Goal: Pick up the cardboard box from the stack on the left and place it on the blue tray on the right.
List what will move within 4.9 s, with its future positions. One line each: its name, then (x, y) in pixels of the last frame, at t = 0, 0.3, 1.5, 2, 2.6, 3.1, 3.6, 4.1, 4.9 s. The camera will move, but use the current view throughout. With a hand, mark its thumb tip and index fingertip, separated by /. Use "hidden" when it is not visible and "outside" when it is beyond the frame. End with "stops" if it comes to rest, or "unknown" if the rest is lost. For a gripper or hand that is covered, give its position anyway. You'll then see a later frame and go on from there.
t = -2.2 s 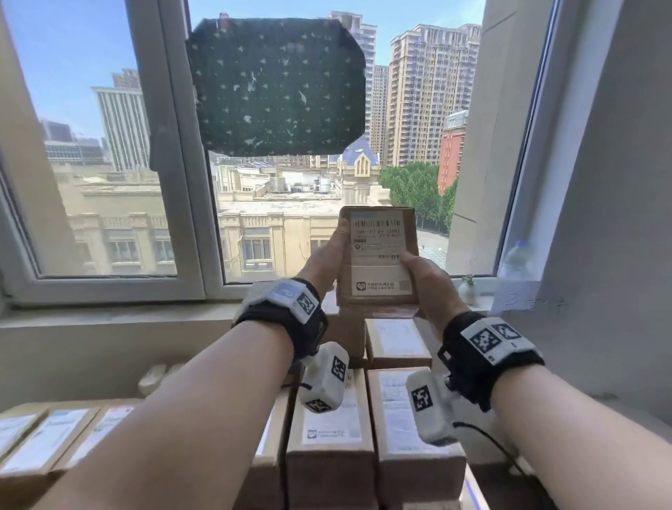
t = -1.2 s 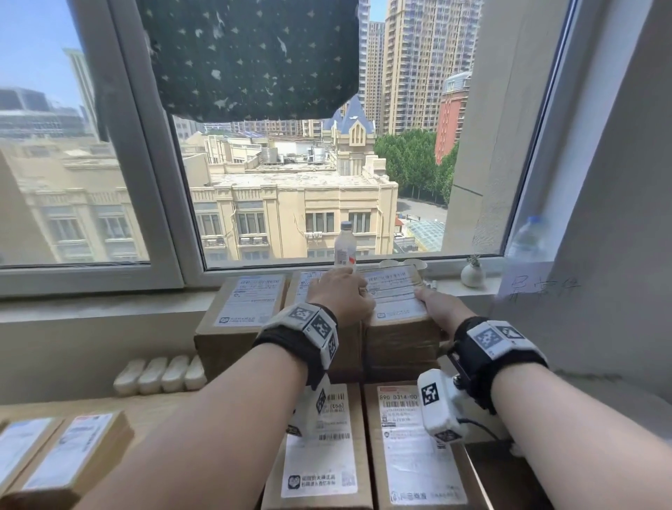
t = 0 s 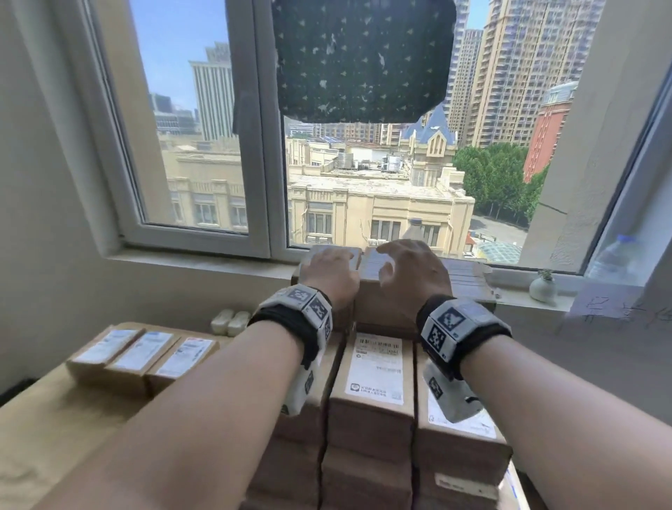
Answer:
cardboard box with red-marked label: (183, 365) (183, 365) (183, 365) (183, 365) (192, 368) (186, 392) (149, 396) (153, 373) (310, 293)
left hand: (354, 268)/(350, 250) (283, 290)/(279, 272) (73, 388)/(85, 375) (137, 354)/(144, 351) (166, 365)/(174, 354) (164, 382)/(162, 385) (108, 377)/(116, 377) (81, 355)/(105, 358) (244, 267)/(263, 279)
right hand: (385, 262)/(379, 244) (302, 290)/(300, 273) (98, 396)/(114, 391) (169, 365)/(186, 357) (191, 374)/(201, 375) (181, 383)/(197, 387) (138, 383)/(151, 392) (123, 371)/(135, 379) (290, 277)/(279, 295)

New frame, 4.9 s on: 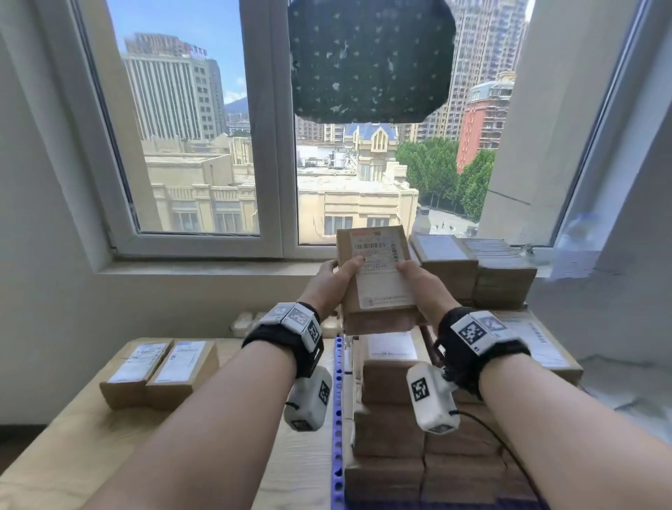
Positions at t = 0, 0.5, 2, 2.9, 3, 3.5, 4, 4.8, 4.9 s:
cardboard box with red-marked label: (376, 279) (388, 301) (406, 304) stops
cardboard box with blue-marked label: (182, 372) (182, 372) (182, 372) (182, 372) (182, 372) (182, 372) (186, 364) (196, 417) (194, 421)
left hand: (367, 254)/(349, 268) (378, 280)/(372, 295) (309, 297)/(311, 296) (145, 413)/(152, 397) (141, 408)/(148, 398) (155, 367)/(157, 358) (174, 370)/(172, 355) (181, 404)/(163, 409) (179, 408)/(168, 416)
right hand: (400, 260)/(385, 278) (411, 275)/(405, 300) (349, 281)/(357, 269) (188, 415)/(198, 405) (187, 409)/(198, 400) (193, 369)/(201, 363) (198, 375)/(212, 365) (205, 410)/(209, 424) (202, 414)/(213, 419)

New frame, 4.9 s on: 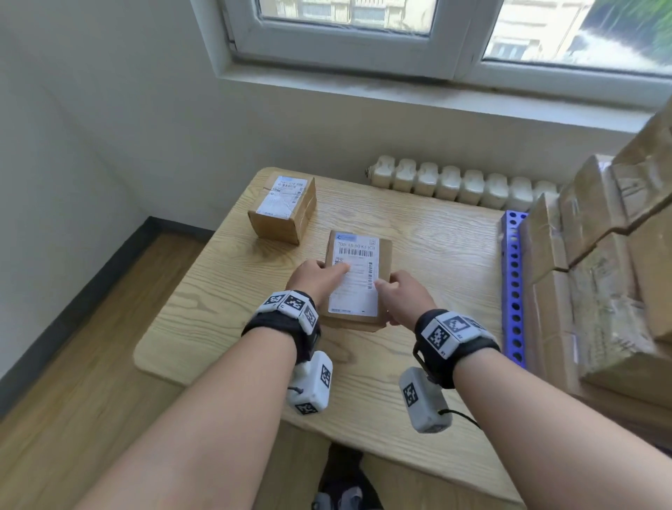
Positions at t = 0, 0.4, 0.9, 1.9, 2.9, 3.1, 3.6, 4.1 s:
cardboard box with blue-marked label: (356, 279) (386, 315) (611, 193) hidden outside outside outside outside
left hand: (346, 264)/(330, 267) (377, 280)/(334, 279) (587, 56)/(459, 120) outside outside outside outside outside/(642, 137)
right hand: (374, 278)/(379, 283) (407, 309)/(420, 313) outside/(631, 178) unknown

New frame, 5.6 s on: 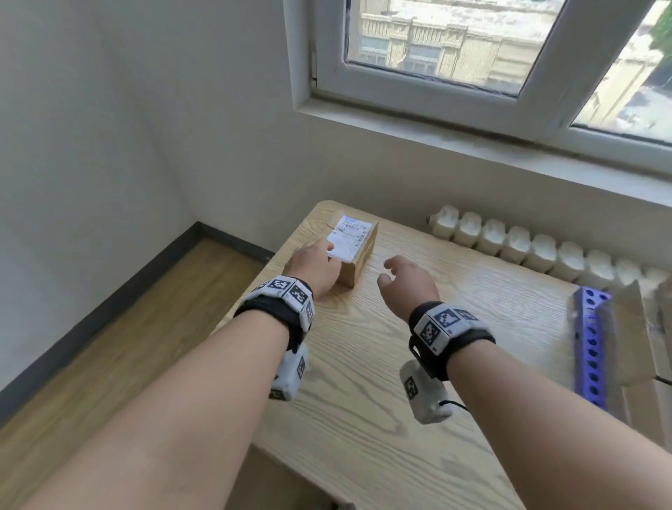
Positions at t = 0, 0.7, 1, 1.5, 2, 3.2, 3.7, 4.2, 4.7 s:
taped cardboard box with creased label: (350, 248) (348, 244) (350, 260) (363, 278) (392, 311) hidden hidden hidden hidden
left hand: (334, 254)/(329, 242) (332, 248)/(320, 232) (332, 255)/(325, 254) (355, 260)/(332, 266) (382, 287)/(353, 295) unknown
right hand: (384, 273)/(386, 260) (356, 272)/(353, 259) (362, 273)/(362, 264) (381, 277)/(385, 286) (420, 314)/(421, 328) unknown

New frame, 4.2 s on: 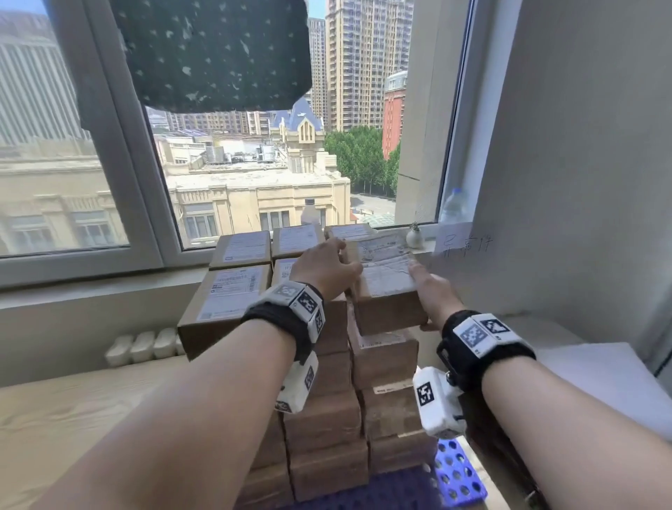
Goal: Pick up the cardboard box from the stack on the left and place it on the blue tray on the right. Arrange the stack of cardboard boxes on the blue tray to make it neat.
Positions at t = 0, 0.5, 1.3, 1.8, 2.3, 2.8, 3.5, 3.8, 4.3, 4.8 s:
taped cardboard box with creased label: (385, 282) (383, 293) (382, 300) stops
left hand: (358, 261)/(346, 243) (359, 276)/(354, 274) (316, 264)/(317, 258) (201, 354)/(205, 353) (218, 431)/(201, 420) (210, 438)/(221, 431) (208, 432)/(210, 417) (208, 428)/(208, 418) (208, 429)/(209, 426) (204, 429)/(182, 430)
right hand: (408, 256)/(403, 283) (403, 267)/(398, 294) (406, 286)/(407, 278) (360, 372)/(355, 378) (297, 435)/(286, 433) (281, 445)/(280, 433) (286, 440)/(269, 434) (285, 446)/(273, 442) (296, 449)/(281, 447) (312, 434)/(297, 436)

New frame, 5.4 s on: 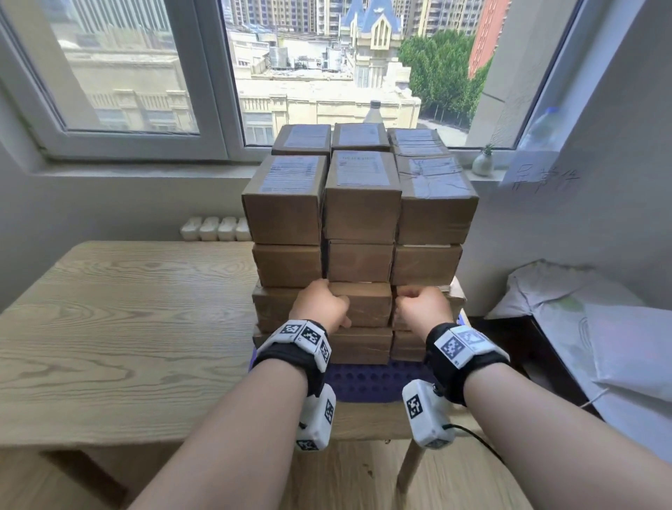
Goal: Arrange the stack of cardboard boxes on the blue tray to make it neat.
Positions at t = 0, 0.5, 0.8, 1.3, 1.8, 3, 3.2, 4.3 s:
left hand: (340, 299)/(328, 279) (341, 302)/(344, 303) (338, 306)/(343, 306) (372, 298)/(382, 302) (414, 316)/(419, 320) (268, 231)/(280, 241) (244, 243)/(232, 236) (278, 265)/(275, 242)
right hand: (398, 301)/(392, 295) (395, 307)/(389, 309) (397, 311)/(392, 317) (437, 305)/(426, 302) (456, 306)/(451, 285) (462, 273)/(454, 250) (455, 274)/(461, 249) (450, 270)/(447, 252)

